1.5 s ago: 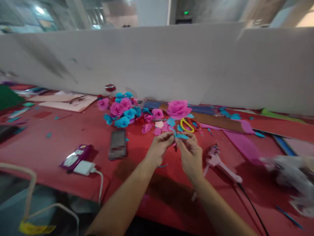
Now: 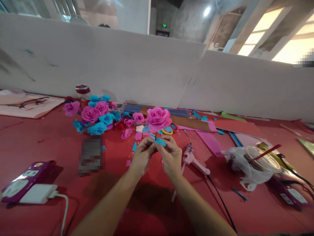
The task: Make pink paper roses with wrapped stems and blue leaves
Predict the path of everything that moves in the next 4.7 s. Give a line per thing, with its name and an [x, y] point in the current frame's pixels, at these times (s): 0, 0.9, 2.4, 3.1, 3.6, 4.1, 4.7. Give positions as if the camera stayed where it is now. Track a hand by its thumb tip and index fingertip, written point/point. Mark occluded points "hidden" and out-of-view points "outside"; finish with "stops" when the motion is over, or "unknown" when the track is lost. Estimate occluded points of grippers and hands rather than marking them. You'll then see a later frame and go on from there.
pink paper rose with brown stem and blue leaves: [158, 119] [157, 116] [173, 130] [177, 132] [175, 130] [166, 127] [172, 132]
pink hot glue gun: [192, 159] [192, 159] [193, 182] [202, 189] [202, 184] [213, 180] [213, 180]
left hand: [158, 144]/[155, 145] [157, 143]/[155, 141] [160, 165]/[156, 163] [163, 168]/[158, 165] [161, 167]/[156, 165] [154, 167]/[151, 166] [163, 175]/[159, 171]
right hand: [157, 144]/[156, 141] [163, 141]/[161, 143] [193, 189]/[183, 192] [197, 191]/[192, 200] [193, 183]/[192, 188] [189, 167]/[182, 160] [167, 172]/[162, 172]

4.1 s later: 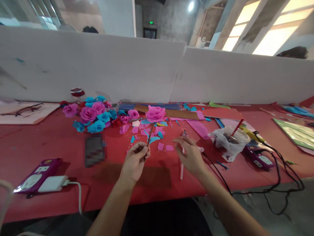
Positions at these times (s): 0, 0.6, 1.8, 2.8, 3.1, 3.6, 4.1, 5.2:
pink paper rose with brown stem and blue leaves: [156, 115] [159, 117] [154, 118] [146, 122] [149, 121] [158, 119] [146, 106] [150, 107]
left hand: [148, 147]/[147, 147] [155, 150]/[153, 149] [152, 138]/[152, 140] [151, 148]/[148, 146] [151, 149]/[149, 146] [156, 158]/[154, 149] [147, 134]/[145, 133] [153, 132]/[152, 131]
right hand: [178, 146]/[172, 142] [158, 147]/[154, 148] [158, 146]/[155, 146] [154, 151]/[150, 152] [154, 152]/[150, 153] [156, 150]/[153, 151] [158, 135]/[156, 137] [151, 127]/[149, 126]

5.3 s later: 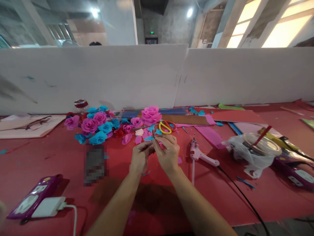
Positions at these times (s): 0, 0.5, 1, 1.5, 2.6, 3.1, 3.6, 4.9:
pink paper rose with brown stem and blue leaves: [151, 116] [150, 114] [150, 111] [152, 112] [159, 120] [161, 120] [130, 111] [126, 140]
left hand: [157, 146]/[156, 143] [155, 144]/[155, 143] [154, 144]/[154, 142] [155, 145]/[155, 144] [152, 144]/[152, 142] [154, 145]/[154, 142] [139, 137]/[138, 134] [120, 138]/[118, 134]
right hand: [155, 139]/[152, 138] [152, 140]/[152, 134] [154, 140]/[152, 135] [154, 140]/[153, 140] [162, 133]/[156, 137] [160, 134]/[158, 137] [162, 134]/[158, 139] [153, 142]/[152, 141]

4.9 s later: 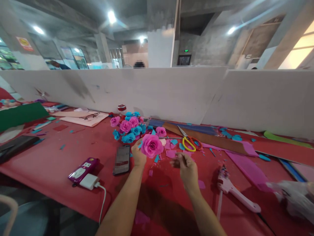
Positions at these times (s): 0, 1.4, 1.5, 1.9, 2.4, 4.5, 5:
pink paper rose with brown stem and blue leaves: [152, 146] [157, 122] [162, 121] [182, 118] [194, 123] stops
left hand: [148, 143]/[147, 139] [167, 148]/[167, 147] [169, 150]/[169, 149] [168, 152]/[167, 147] [170, 156]/[174, 156] unknown

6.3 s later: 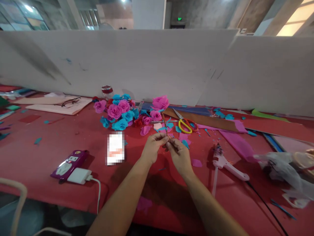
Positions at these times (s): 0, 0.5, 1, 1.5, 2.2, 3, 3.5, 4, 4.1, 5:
pink paper rose with brown stem and blue leaves: [160, 104] [163, 105] [171, 104] [166, 102] [159, 100] [153, 100] [156, 102] [151, 105] [147, 105] [146, 110]
left hand: [169, 138]/[169, 139] [170, 138]/[170, 140] [172, 140]/[172, 142] [171, 138]/[171, 139] [167, 136]/[169, 138] [166, 134]/[166, 136] [167, 135]/[167, 137] [165, 134]/[164, 131] [165, 134]/[163, 132] [170, 137]/[167, 135]
right hand: [167, 143]/[165, 144] [168, 143]/[164, 143] [169, 143]/[164, 145] [166, 145]/[166, 143] [166, 145]/[166, 142] [171, 142]/[166, 142] [168, 143]/[165, 146] [167, 145]/[165, 143] [168, 144]/[166, 143] [183, 161]/[177, 159]

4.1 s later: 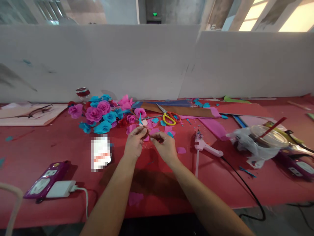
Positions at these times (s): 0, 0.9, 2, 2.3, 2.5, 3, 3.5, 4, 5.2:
pink paper rose with brown stem and blue leaves: [126, 104] [125, 108] [132, 119] [135, 115] [136, 115] [137, 115] [136, 115] [127, 114] [129, 115]
pink hot glue gun: [203, 145] [203, 145] [202, 145] [189, 150] [187, 150] [185, 151] [186, 153] [201, 146] [201, 147]
left hand: [148, 129]/[146, 128] [153, 131]/[150, 130] [155, 134]/[155, 134] [157, 135]/[157, 136] [158, 136]/[157, 137] [158, 136]/[157, 137] [157, 136]/[156, 136] [152, 131]/[151, 132] [153, 132]/[152, 134]
right hand: [152, 138]/[151, 137] [166, 150]/[161, 150] [199, 152]/[195, 155] [188, 157]/[188, 165] [185, 156]/[188, 163] [184, 157]/[188, 164] [188, 159]/[192, 167] [215, 153]/[206, 147] [161, 140]/[161, 140]

